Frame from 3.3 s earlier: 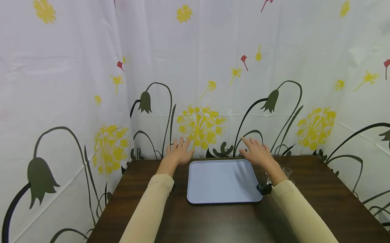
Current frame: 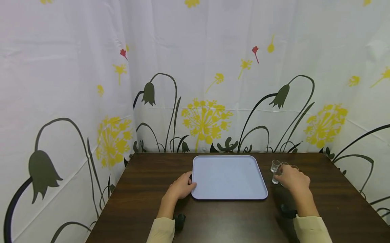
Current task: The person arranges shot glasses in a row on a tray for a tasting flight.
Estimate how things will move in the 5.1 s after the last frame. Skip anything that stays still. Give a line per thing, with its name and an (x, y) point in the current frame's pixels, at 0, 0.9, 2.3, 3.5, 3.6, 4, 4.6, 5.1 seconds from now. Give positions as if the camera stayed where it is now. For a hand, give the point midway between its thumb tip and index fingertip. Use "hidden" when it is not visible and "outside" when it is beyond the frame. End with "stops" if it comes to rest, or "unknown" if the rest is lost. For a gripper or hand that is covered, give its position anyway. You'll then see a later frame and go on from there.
clear shot glass: (276, 178) (272, 172) (237, 165) (217, 169) (215, 170) (213, 170) stops
right hand: (268, 174) (265, 173) (230, 167) (208, 167) (207, 168) stops

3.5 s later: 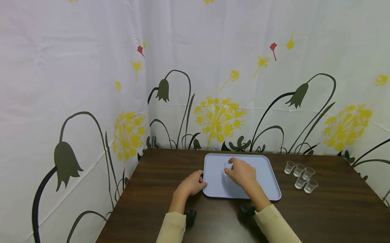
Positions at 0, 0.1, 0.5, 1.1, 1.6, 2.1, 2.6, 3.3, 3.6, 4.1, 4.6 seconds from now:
right hand: (219, 166) (218, 166) (216, 166) (215, 166) (216, 165) (222, 164) (232, 164) (261, 166) (272, 169) (290, 173) (294, 178)

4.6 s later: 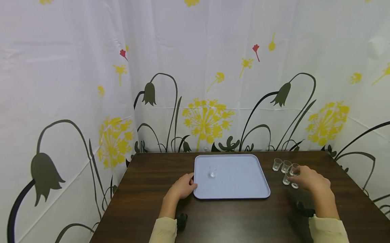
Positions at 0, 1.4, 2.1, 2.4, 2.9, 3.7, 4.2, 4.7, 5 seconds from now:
clear shot glass: (287, 179) (284, 177) (280, 175) (278, 173) (269, 169) (240, 169) (226, 170) (223, 172) (221, 171)
right hand: (282, 175) (275, 172) (269, 172) (267, 170) (259, 165) (230, 167) (216, 168) (214, 170) (212, 169)

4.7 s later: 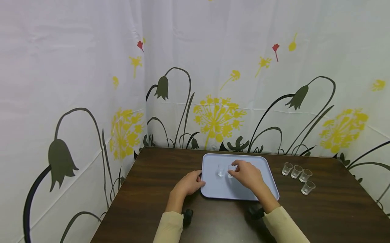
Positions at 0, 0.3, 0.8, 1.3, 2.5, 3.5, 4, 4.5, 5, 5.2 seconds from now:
clear shot glass: (308, 188) (308, 188) (308, 188) (308, 188) (308, 188) (307, 187) (307, 187) (307, 185) (289, 170) (284, 166)
right hand: (222, 169) (220, 168) (221, 167) (234, 167) (306, 175) (298, 182) (297, 184) (294, 181) (279, 167) (271, 165)

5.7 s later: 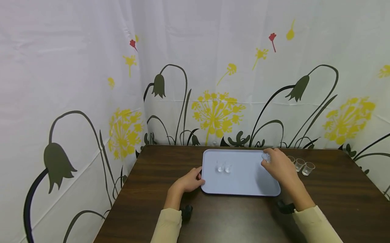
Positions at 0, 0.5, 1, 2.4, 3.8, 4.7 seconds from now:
clear shot glass: (266, 159) (251, 161) (242, 166) (236, 166) stops
right hand: (254, 157) (240, 158) (233, 163) (227, 163) (259, 154) (280, 158)

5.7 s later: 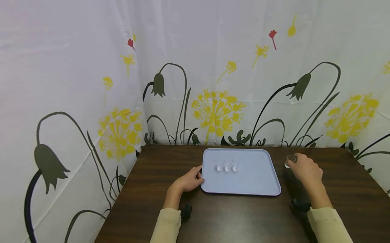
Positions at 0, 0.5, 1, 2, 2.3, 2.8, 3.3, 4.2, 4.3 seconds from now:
clear shot glass: (290, 161) (288, 159) (286, 161) (278, 159) (272, 159) (258, 162) (250, 164) (244, 166) (243, 166)
right hand: (283, 158) (280, 156) (277, 158) (269, 156) (262, 156) (248, 159) (241, 162) (235, 162) (235, 162)

